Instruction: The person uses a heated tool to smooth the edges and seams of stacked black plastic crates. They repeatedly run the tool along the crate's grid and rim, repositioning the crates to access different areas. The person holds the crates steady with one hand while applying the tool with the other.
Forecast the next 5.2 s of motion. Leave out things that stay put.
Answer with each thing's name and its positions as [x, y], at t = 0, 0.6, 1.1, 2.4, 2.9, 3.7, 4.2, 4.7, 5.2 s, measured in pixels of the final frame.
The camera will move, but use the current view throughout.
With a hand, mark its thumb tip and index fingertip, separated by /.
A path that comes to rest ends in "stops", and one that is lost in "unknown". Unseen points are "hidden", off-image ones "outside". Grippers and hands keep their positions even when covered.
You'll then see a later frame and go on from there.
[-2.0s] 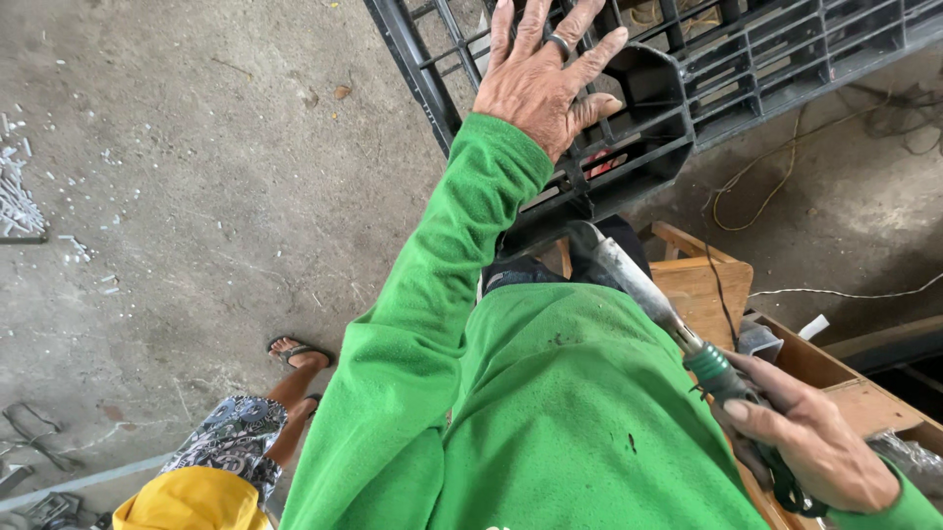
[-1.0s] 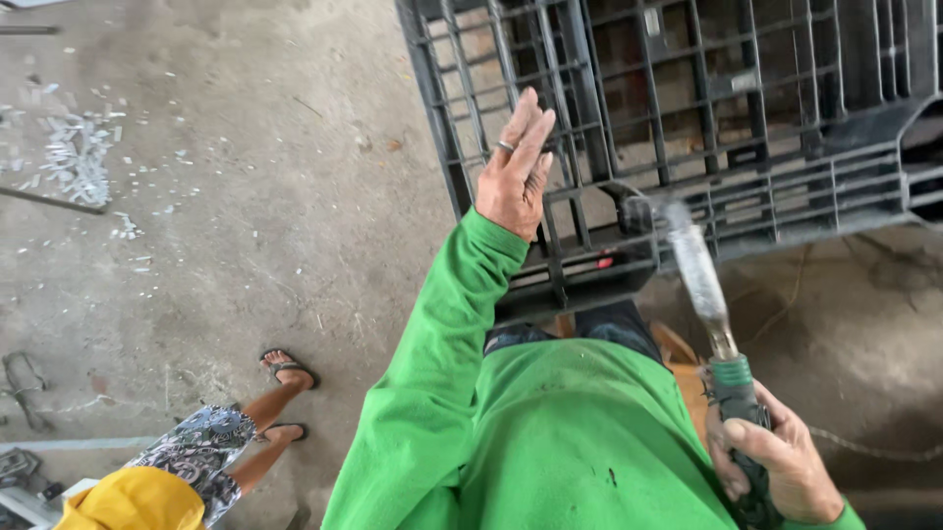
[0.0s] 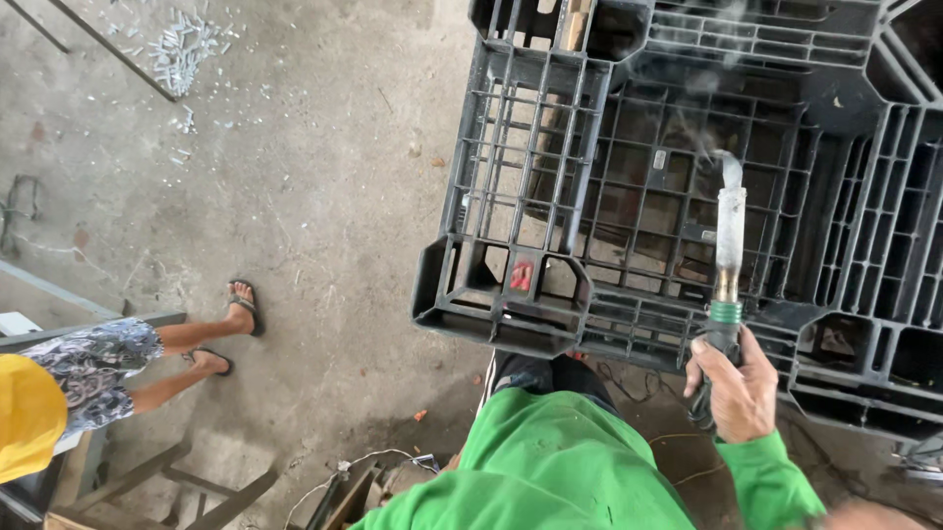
soldering iron with green handle: [726, 287] [742, 283] [741, 301] [734, 289] [722, 316] [847, 295] [850, 290] outside outside
left hand: [613, 253]/[628, 222] [685, 165]/[696, 158] [632, 188]/[615, 147] [616, 118]/[564, 113] [652, 109]/[630, 24] [749, 59]/outside [813, 69]/outside [850, 231]/outside outside
right hand: [702, 348]/[703, 331] [706, 325]/[713, 311] [706, 340]/[714, 330] [697, 318]/[710, 307] [688, 348]/[697, 338] [818, 334]/[825, 315] [823, 330]/[828, 312] [939, 369]/outside outside

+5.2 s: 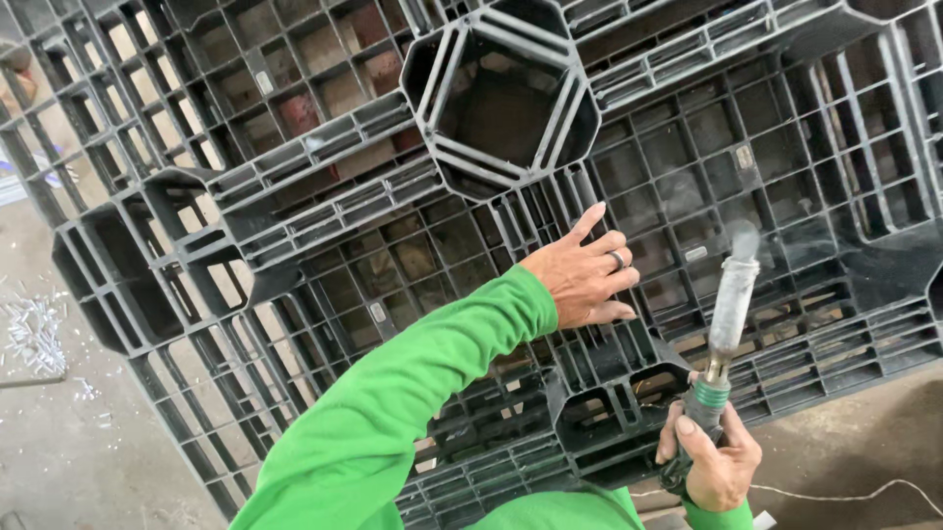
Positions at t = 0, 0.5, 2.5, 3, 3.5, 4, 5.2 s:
soldering iron with green handle: [718, 365] [757, 326] [763, 324] [776, 326] outside outside outside
left hand: [629, 318]/[624, 274] [658, 202]/[670, 115] [614, 159]/[565, 79] [644, 320]/[620, 291] [632, 282]/[636, 271] [828, 339]/[798, 321] [764, 479]/[756, 468]
right hand: [682, 420]/[694, 376] [722, 384]/[734, 349] [730, 379]/[734, 342] [730, 377]/[729, 359] outside outside outside

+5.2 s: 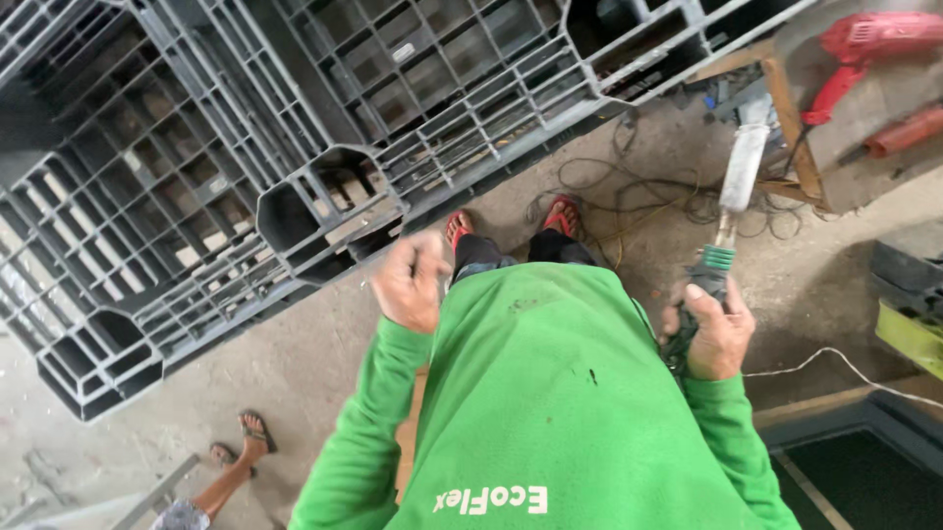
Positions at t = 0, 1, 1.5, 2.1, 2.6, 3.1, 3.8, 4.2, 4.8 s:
soldering iron with green handle: [725, 236] [696, 212] [626, 227] [525, 284] [496, 319] [499, 304] [497, 272] [499, 261] [507, 255]
left hand: [430, 247]/[435, 243] [532, 171]/[546, 171] [483, 200]/[491, 201] [475, 249]/[483, 250] [407, 299]/[409, 289] [419, 184]/[412, 148] [460, 169]/[448, 116] stops
right hand: [695, 291]/[692, 277] [675, 282]/[680, 261] [623, 292]/[627, 272] [516, 345]/[527, 316] [484, 377]/[498, 346] [490, 352]/[511, 313] [505, 322]/[514, 271] [511, 310]/[517, 261] [524, 304]/[529, 258]

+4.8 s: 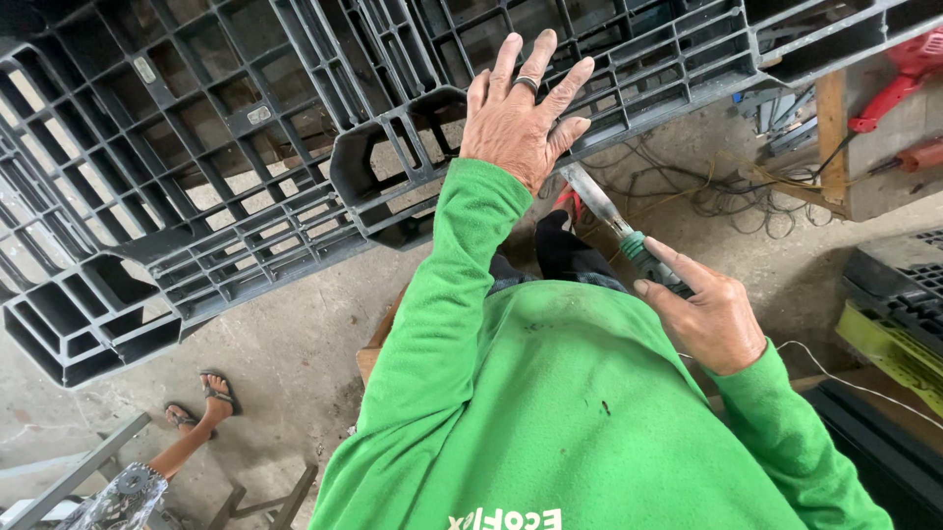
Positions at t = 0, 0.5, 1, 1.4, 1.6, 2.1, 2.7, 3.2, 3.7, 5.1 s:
soldering iron with green handle: [626, 236] [635, 259] [627, 257] [628, 252] [628, 247] [623, 245] [604, 249] [573, 256] [583, 267] [585, 265]
left hand: [587, 125]/[589, 63] [589, 121]/[592, 60] [590, 122]/[592, 61] [587, 120]/[590, 58] [589, 119]/[590, 56] [592, 120]/[593, 57] [589, 116]/[588, 53] [591, 114]/[593, 53] [578, 98]/[563, 23] [569, 91]/[559, 49]
right hand: [643, 291]/[652, 241] [685, 290]/[643, 268] [668, 289]/[634, 279] [663, 287]/[647, 253] [664, 274]/[645, 240] [637, 306]/[636, 253] [606, 308]/[626, 264] [555, 312]/[582, 276] [572, 316]/[586, 281] [602, 293]/[580, 316]

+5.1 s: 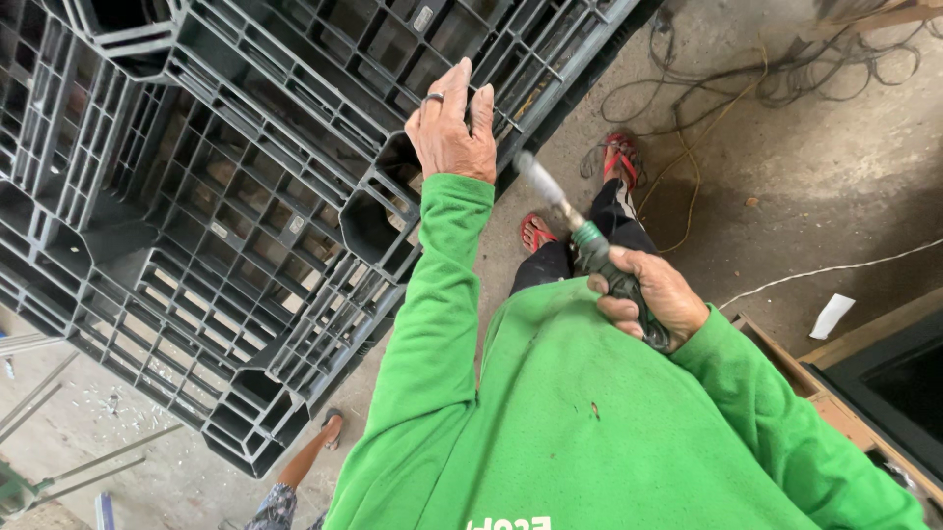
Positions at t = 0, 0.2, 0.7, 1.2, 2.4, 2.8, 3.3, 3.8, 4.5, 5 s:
soldering iron with green handle: [585, 233] [577, 238] [577, 237] [576, 241] [605, 203] [719, 211] outside outside outside hidden
black plastic pallet crate: [206, 110] [206, 110] [206, 110] [206, 110] [206, 110] [206, 110] [206, 110] [206, 110] outside outside
left hand: [488, 92]/[464, 64] [487, 93]/[463, 65] [487, 93]/[464, 66] [484, 95]/[463, 67] [486, 83]/[465, 58] [485, 89]/[466, 63] outside outside outside outside
right hand: [614, 251]/[602, 282] [608, 256]/[594, 280] [604, 254]/[590, 279] [607, 261]/[595, 277] [634, 230]/[617, 246] [738, 248]/[716, 256] outside outside outside unknown

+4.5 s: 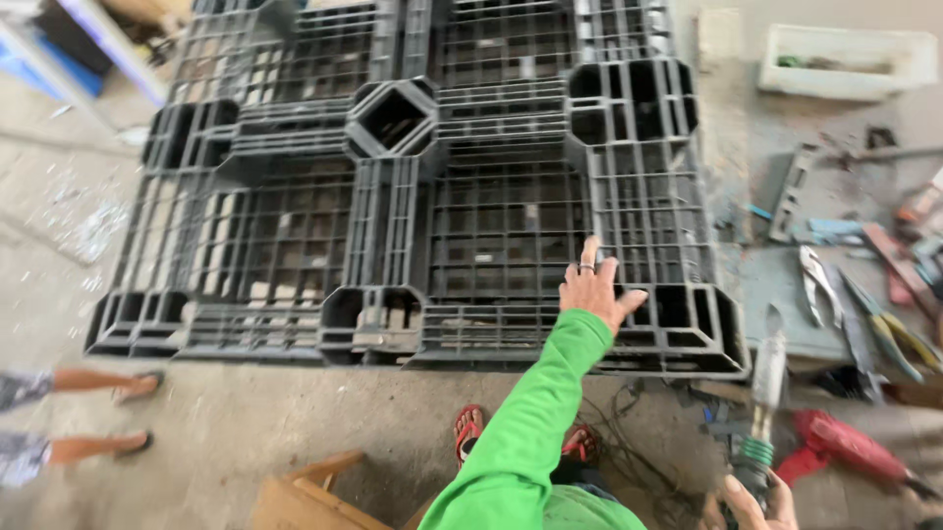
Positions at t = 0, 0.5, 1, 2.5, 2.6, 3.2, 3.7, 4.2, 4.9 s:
soldering iron with green handle: [760, 430] hidden hidden [659, 326] [655, 343] [620, 348] [573, 310] [566, 289] [578, 298]
black plastic pallet crate: [395, 130] [409, 129] [399, 136] [431, 273] [429, 281] [448, 269] [487, 300] [496, 296] [480, 288]
left hand: [644, 297]/[606, 263] [641, 300]/[602, 278] [609, 335]/[569, 314] [585, 377]/[562, 325] [580, 384]/[559, 330] [517, 410]/[513, 354] [593, 407]/[551, 382] [602, 366]/[547, 363] [431, 474]/[415, 503]

